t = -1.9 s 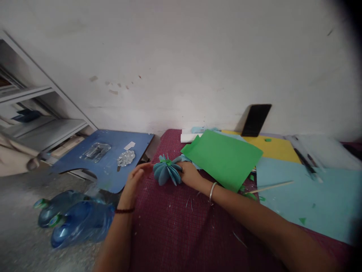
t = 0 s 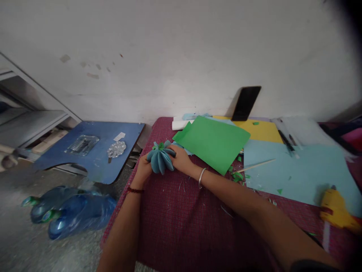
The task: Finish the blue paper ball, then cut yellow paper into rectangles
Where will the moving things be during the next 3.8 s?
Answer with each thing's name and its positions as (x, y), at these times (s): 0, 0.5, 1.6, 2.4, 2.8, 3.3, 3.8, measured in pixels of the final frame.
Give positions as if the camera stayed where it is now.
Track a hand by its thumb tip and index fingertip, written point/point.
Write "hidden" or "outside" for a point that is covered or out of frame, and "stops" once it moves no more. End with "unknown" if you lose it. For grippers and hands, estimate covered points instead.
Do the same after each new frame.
left hand: (161, 160)/(161, 159) (160, 160)/(160, 160) (162, 159)/(160, 163) (160, 159)/(158, 160) (142, 154)/(141, 151) (150, 171)/(152, 167) (152, 170)/(155, 166)
right hand: (165, 155)/(166, 157) (172, 147)/(169, 141) (165, 149)/(159, 144) (175, 136)/(173, 135) (175, 159)/(173, 157) (173, 161)/(174, 162) (178, 161)/(176, 160)

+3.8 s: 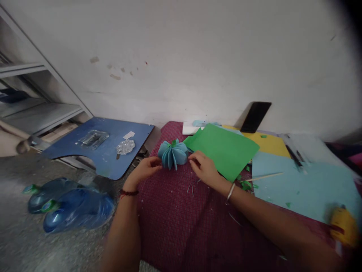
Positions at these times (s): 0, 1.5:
left hand: (163, 168)/(166, 164) (147, 154)/(148, 157)
right hand: (189, 162)/(187, 161) (200, 176)/(200, 180)

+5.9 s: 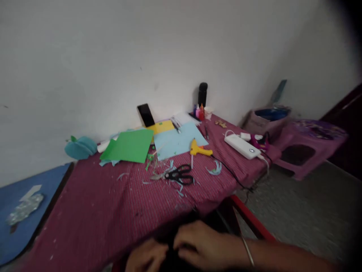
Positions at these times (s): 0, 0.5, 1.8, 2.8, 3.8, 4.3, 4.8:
left hand: (167, 242)/(171, 247) outside/(180, 258) outside/(164, 248) outside/(173, 267) outside/(187, 254) (202, 271)/(191, 225) outside/(201, 252)
right hand: (182, 253)/(177, 252) outside (177, 262)/outside outside outside (173, 269)/(165, 265) (186, 252)/outside

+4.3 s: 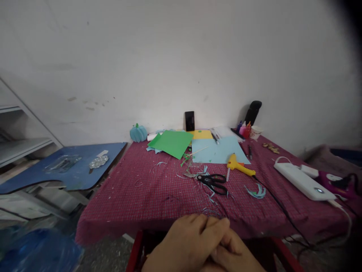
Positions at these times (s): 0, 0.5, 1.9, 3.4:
left hand: outside/(227, 223) (230, 267)/(242, 243) (215, 220)/(219, 223) (202, 226)/(208, 233)
right hand: (209, 245)/(198, 241) (222, 239)/outside (233, 194)/(229, 207) (224, 228)/(219, 231)

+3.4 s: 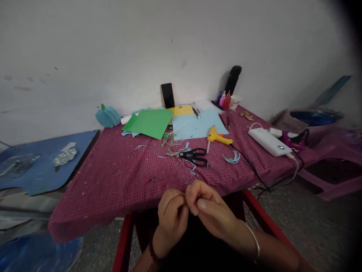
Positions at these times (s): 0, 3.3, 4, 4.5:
black-handled scissors: (189, 156) (189, 156) (189, 156) (214, 134)
left hand: (183, 201)/(188, 206) (147, 181)/(149, 184) (159, 174)/(161, 167) (127, 182)/(129, 170)
right hand: (200, 203)/(196, 206) (253, 115)/(252, 116) (198, 160)/(192, 152) (221, 140)/(217, 134)

